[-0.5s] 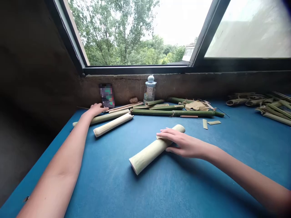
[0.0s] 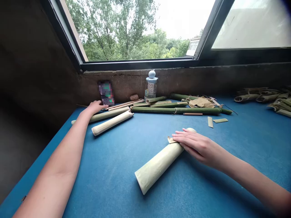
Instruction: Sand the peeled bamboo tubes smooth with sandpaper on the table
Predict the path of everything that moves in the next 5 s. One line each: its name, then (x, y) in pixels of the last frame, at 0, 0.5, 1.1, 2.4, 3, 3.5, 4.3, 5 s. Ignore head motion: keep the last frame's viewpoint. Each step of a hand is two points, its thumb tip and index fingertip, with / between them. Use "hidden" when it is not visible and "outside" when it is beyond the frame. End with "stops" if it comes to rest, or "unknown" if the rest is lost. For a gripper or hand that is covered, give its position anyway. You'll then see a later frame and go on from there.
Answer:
wide pale green peeled bamboo tube: (165, 159) (173, 172) (214, 195) (169, 165) (164, 157) (161, 150) (156, 146) (158, 147)
small folded piece of sandpaper: (172, 140) (185, 136) (233, 204) (179, 146) (173, 148) (175, 139) (166, 130) (173, 126)
right hand: (184, 145)/(171, 140) (197, 142)/(186, 135) (221, 178)/(236, 205) (193, 157)/(180, 147) (192, 158)/(173, 149) (192, 149)/(175, 140) (177, 138)/(165, 133) (181, 137)/(169, 128)

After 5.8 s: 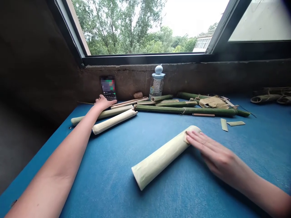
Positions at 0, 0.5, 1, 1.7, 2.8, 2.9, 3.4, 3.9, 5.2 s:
wide pale green peeled bamboo tube: (166, 156) (167, 154) (166, 154) (165, 152) (162, 149) (163, 149) (165, 152) stops
small folded piece of sandpaper: (187, 137) (184, 141) (180, 146) (178, 145) (177, 133) (180, 130) (179, 135) (188, 128) (184, 131)
left hand: (118, 101)/(102, 97) (118, 101)/(103, 97) (118, 102)/(103, 96) (115, 94)/(104, 91) (112, 104)/(104, 96) stops
right hand: (202, 149)/(188, 138) (201, 151)/(185, 141) (197, 156)/(180, 146) (196, 154)/(180, 144) (191, 141)/(178, 130) (191, 141)/(178, 131) (194, 143)/(181, 132) (197, 142)/(185, 130) (200, 141)/(187, 131)

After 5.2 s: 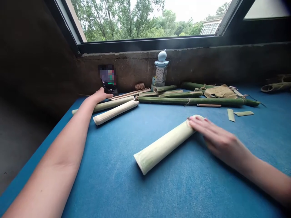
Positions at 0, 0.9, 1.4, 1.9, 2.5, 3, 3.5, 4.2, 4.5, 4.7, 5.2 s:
small folded piece of sandpaper: (189, 122) (191, 120) (202, 118) (177, 134) (182, 127) (192, 120) (180, 135) (184, 130) (181, 130) (193, 119) (182, 128)
left hand: (113, 95)/(105, 88) (115, 89)/(105, 83) (117, 87)/(104, 81) unknown
right hand: (206, 132)/(193, 121) (204, 133)/(191, 121) (210, 133)/(196, 121) (199, 140)/(183, 129) (204, 136)/(184, 123) (209, 137)/(188, 125) (208, 142)/(184, 132) (208, 143)/(184, 130) (204, 142)/(180, 129) (208, 135)/(186, 122) (206, 140)/(183, 125)

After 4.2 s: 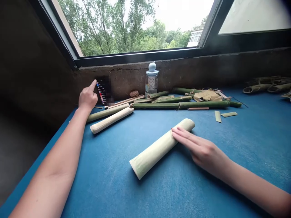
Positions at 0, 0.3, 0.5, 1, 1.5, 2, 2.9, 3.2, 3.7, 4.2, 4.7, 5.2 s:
small folded piece of sandpaper: (174, 134) (171, 135) (181, 124) (172, 132) (173, 131) (189, 148) (245, 209) hidden hidden hidden hidden hidden
left hand: (94, 93)/(95, 80) (94, 94)/(97, 82) (94, 94)/(94, 86) (106, 101)/(104, 96) (105, 100)/(104, 97) (102, 101)/(104, 100) (107, 103)/(104, 100) (106, 104)/(105, 99) (105, 104)/(104, 98) (105, 103)/(104, 98) (114, 103)/(100, 97) (105, 102)/(105, 99)
right hand: (196, 145)/(173, 135) (192, 144)/(170, 134) (195, 137)/(176, 126) (194, 142)/(172, 130) (190, 138)/(172, 130) (191, 143)/(176, 135) (191, 158)/(180, 154) (196, 161)/(189, 164) (201, 165)/(194, 168) (200, 165)/(193, 167) (205, 175)/(197, 178) (209, 184)/(199, 181)

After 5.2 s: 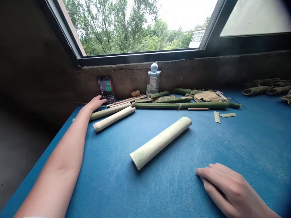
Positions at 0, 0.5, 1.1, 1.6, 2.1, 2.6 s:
wide pale green peeled bamboo tube: (161, 142) (161, 142) (163, 145) (159, 143) (160, 142) (154, 146)
left hand: (107, 100)/(107, 98) (112, 101)/(103, 96) (106, 99)/(107, 100) (107, 102)/(107, 101) (107, 99)/(107, 100) (109, 96)/(107, 95)
right hand: (206, 179)/(197, 176) (198, 158)/(191, 163) (167, 123)/(163, 126) (162, 126)/(155, 121) (162, 134)/(155, 126) (169, 128)/(169, 133)

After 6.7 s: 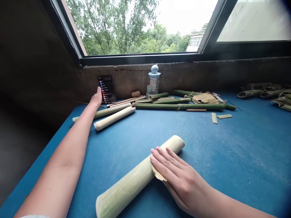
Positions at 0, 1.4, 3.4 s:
wide pale green peeled bamboo tube: (140, 177) (155, 189) (155, 189)
small folded piece of sandpaper: (159, 173) (207, 125) (165, 159)
right hand: (169, 160)/(155, 147) (213, 127)/(201, 117) (173, 166)/(157, 162)

